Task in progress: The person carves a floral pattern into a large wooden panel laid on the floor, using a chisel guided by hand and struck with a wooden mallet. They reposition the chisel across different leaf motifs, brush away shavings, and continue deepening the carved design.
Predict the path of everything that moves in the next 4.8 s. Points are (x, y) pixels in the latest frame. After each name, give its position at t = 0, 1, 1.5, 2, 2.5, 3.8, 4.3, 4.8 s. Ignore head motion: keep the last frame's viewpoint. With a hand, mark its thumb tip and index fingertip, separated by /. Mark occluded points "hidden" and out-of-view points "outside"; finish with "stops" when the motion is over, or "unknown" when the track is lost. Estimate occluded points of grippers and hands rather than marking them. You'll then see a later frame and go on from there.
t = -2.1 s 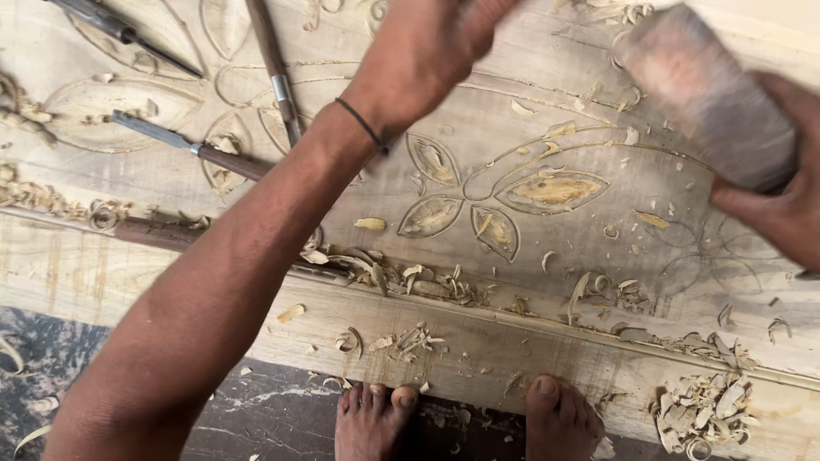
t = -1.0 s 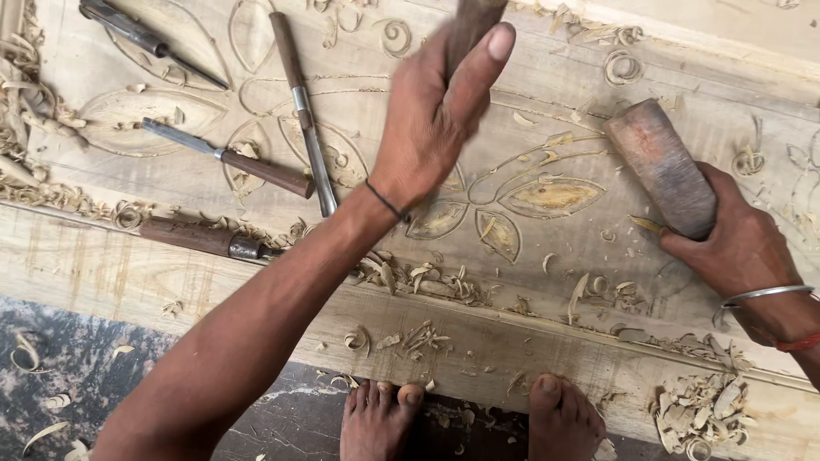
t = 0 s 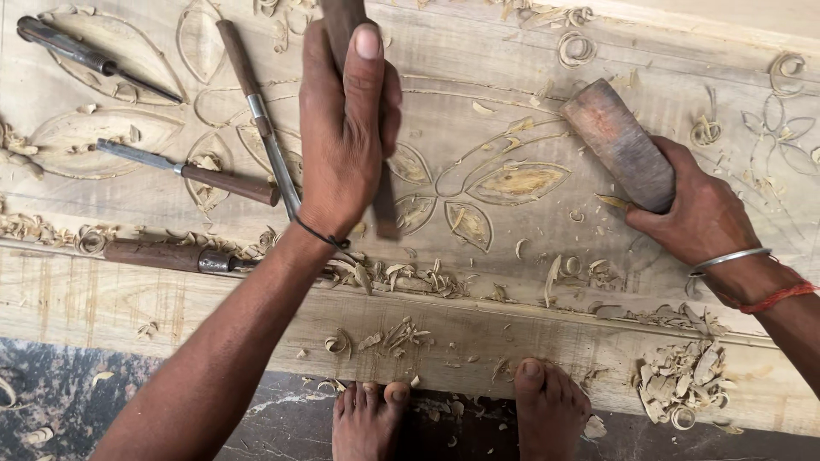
wooden block mallet: (624, 154) (669, 178) (672, 176) (673, 177) (681, 178) (672, 176) (669, 183) (684, 190)
wide flat chisel with dark handle: (363, 109) (332, 118) stops
narrow chisel with shiny blade and brown handle: (184, 170) (184, 170) (184, 170) (184, 170) (184, 170) (311, 32) (551, 98) (598, 138)
left hand: (363, 66)/(373, 55) (515, 205)/(513, 137) (563, 327)/(595, 282) (510, 292)/(515, 263) (331, 180)/(339, 154) (378, 402)/(374, 374) (369, 414)/(368, 386) (373, 430)/(370, 401)
right hand: (546, 300)/(566, 273) (643, 203)/(680, 153) (645, 199)/(681, 154) (645, 200)/(685, 152) (645, 193)/(676, 157) (543, 322)/(557, 315) (512, 375)/(516, 379) (510, 385)/(518, 374)

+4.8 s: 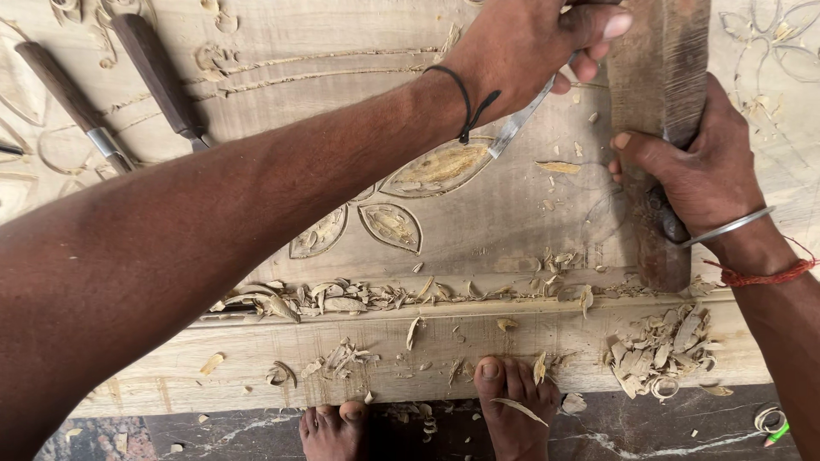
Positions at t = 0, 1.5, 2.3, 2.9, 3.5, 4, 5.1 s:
narrow chisel with shiny blade and brown handle: (564, 64) (622, 83) (606, 83) (612, 80) (616, 82) stops
left hand: (368, 416)/(354, 397) (367, 420)/(338, 397) (365, 416)/(327, 397) (371, 421)/(349, 403) (369, 419)/(348, 398) (364, 416)/(332, 399) (371, 414)/(342, 390)
right hand: (489, 363)/(491, 356) (500, 373)/(503, 368) (506, 367)/(501, 365) (500, 368)/(499, 381) (503, 379)/(505, 382) (507, 368)/(502, 363) (511, 370)/(508, 363)

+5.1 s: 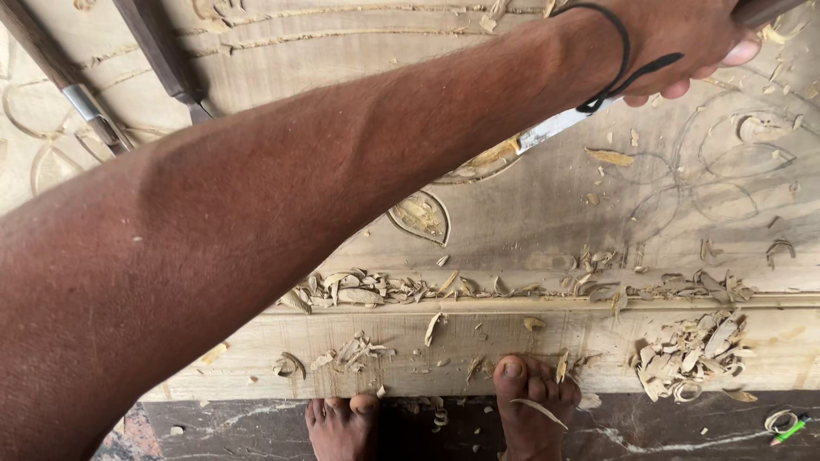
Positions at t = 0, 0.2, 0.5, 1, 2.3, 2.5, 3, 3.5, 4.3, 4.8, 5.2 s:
narrow chisel with shiny blade and brown handle: (666, 61) (664, 64) (663, 64) (662, 61) (642, 64) (651, 64) (665, 73) (662, 87) (656, 64) (657, 63) (648, 73)
left hand: (375, 395)/(347, 371) (432, 315)/(412, 292) (724, 50)/(692, 84) (725, 52)/(690, 78) (743, 37)/(700, 65) (742, 33)/(694, 65) (734, 62)/(710, 67) (706, 86)/(719, 65) (728, 54)/(714, 58) (740, 45)/(724, 46) (710, 67)/(735, 25)

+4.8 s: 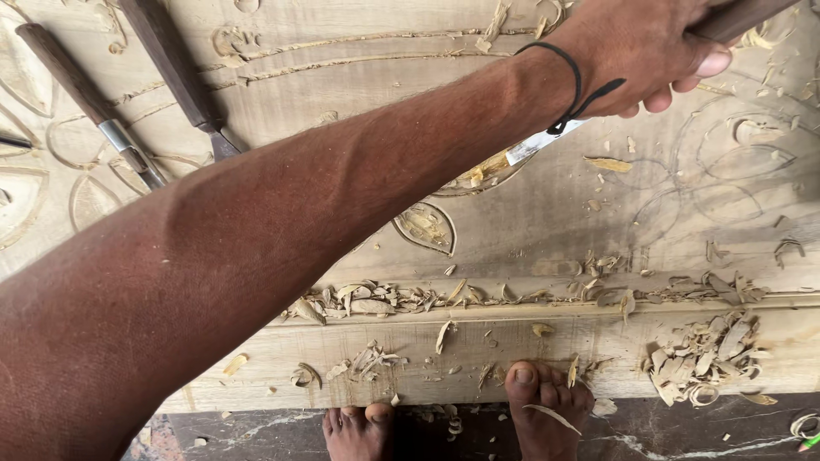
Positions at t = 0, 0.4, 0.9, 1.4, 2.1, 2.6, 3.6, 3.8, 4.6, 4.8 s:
wooden block mallet: hidden hidden hidden hidden outside outside (781, 89) (783, 105) outside outside
narrow chisel with shiny blade and brown handle: (651, 70) (643, 80) (660, 68) (645, 84) (670, 72) (635, 102) (644, 50) (634, 60) (644, 62) (641, 74)
left hand: (730, 50)/(715, 51) (702, 72)/(725, 31) (723, 53)/(726, 40) (667, 96)/(671, 92) (715, 79)/(699, 78) (665, 107)/(654, 113) (670, 72)/(641, 56) (667, 78)/(646, 70) (676, 84)/(659, 69) (677, 91)/(658, 79)
right hand: (530, 362)/(527, 366) (531, 362)/(531, 362) (527, 365)/(527, 362) (531, 365)/(531, 365) (526, 363)/(529, 362) (802, 155)/outside (735, 162)/(810, 84) (736, 161)/(817, 85) outside outside

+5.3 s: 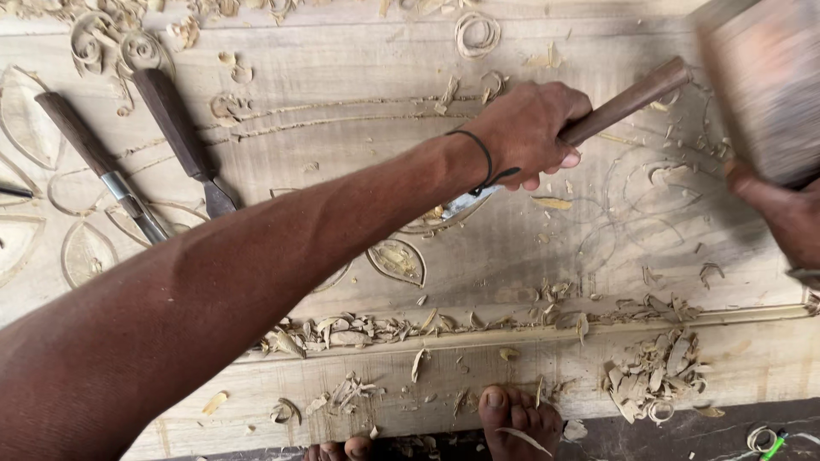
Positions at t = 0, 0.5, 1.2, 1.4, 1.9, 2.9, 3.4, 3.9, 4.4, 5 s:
wooden block mallet: (769, 102) (781, 161) (751, 132) (738, 128) (744, 172) (756, 258) (741, 271) hidden hidden (734, 275)
narrow chisel with shiny blade and brown handle: (557, 142) (579, 139) (589, 149) (593, 155) (590, 150) (592, 131) (580, 142) (583, 153) stops
left hand: (577, 158)/(567, 150) (597, 157)/(588, 147) (604, 164)/(606, 149) (605, 166)/(606, 156) (597, 169)/(592, 158) (604, 144)/(603, 136) (595, 150)/(592, 145) (593, 165)/(588, 157) (583, 175)/(575, 170) (596, 161)/(591, 159)
right hand: (687, 205)/(720, 167) (505, 402)/(504, 393) (506, 390)/(503, 399) (503, 386)/(502, 392) (503, 387)/(503, 396) (505, 387)/(502, 392) (504, 387)/(500, 384) (508, 388)/(503, 386) (507, 387)/(507, 386) (506, 389)/(505, 402)

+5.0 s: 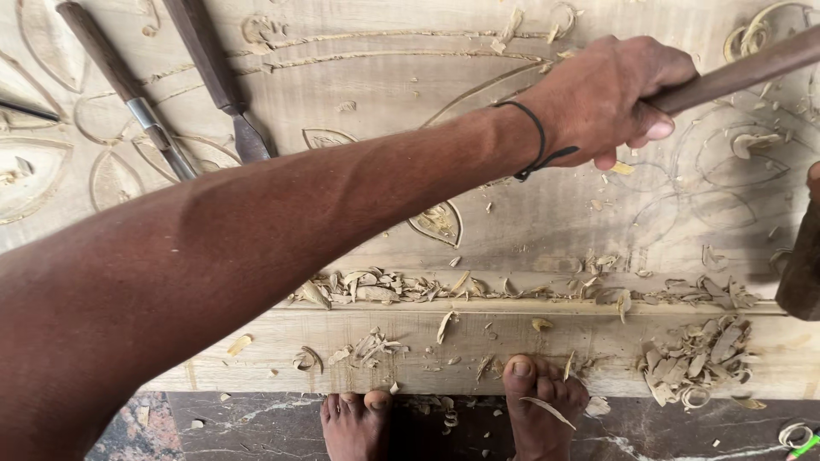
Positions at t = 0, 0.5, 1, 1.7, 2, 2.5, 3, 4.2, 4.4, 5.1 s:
wooden block mallet: (803, 262) (799, 270) (794, 279) (797, 280) (797, 227) (796, 135) (745, 165) (781, 169) (776, 172) (797, 176)
narrow chisel with shiny blade and brown handle: (653, 108) (654, 112) (647, 127) (652, 118) (651, 121) (616, 134) (529, 42) (525, 26) (471, 22) (708, 149)
left hand: (672, 120)/(665, 117) (671, 126)/(670, 122) (653, 143)/(649, 143) (669, 135)/(666, 131) (660, 141)/(655, 138) (615, 143)/(622, 144) (578, 15)/(568, 4) (577, 3)/(555, 9) (509, 24)/(490, 14) outside/(796, 149)
right hand: (528, 358)/(525, 371) (526, 358)/(528, 355) (528, 356)/(525, 352) (531, 355)/(528, 353) (529, 355)/(530, 356) (529, 350)/(531, 345) (579, 293)/(602, 279) (739, 175)/(783, 140) (735, 183)/(776, 147) (767, 187)/(769, 168)

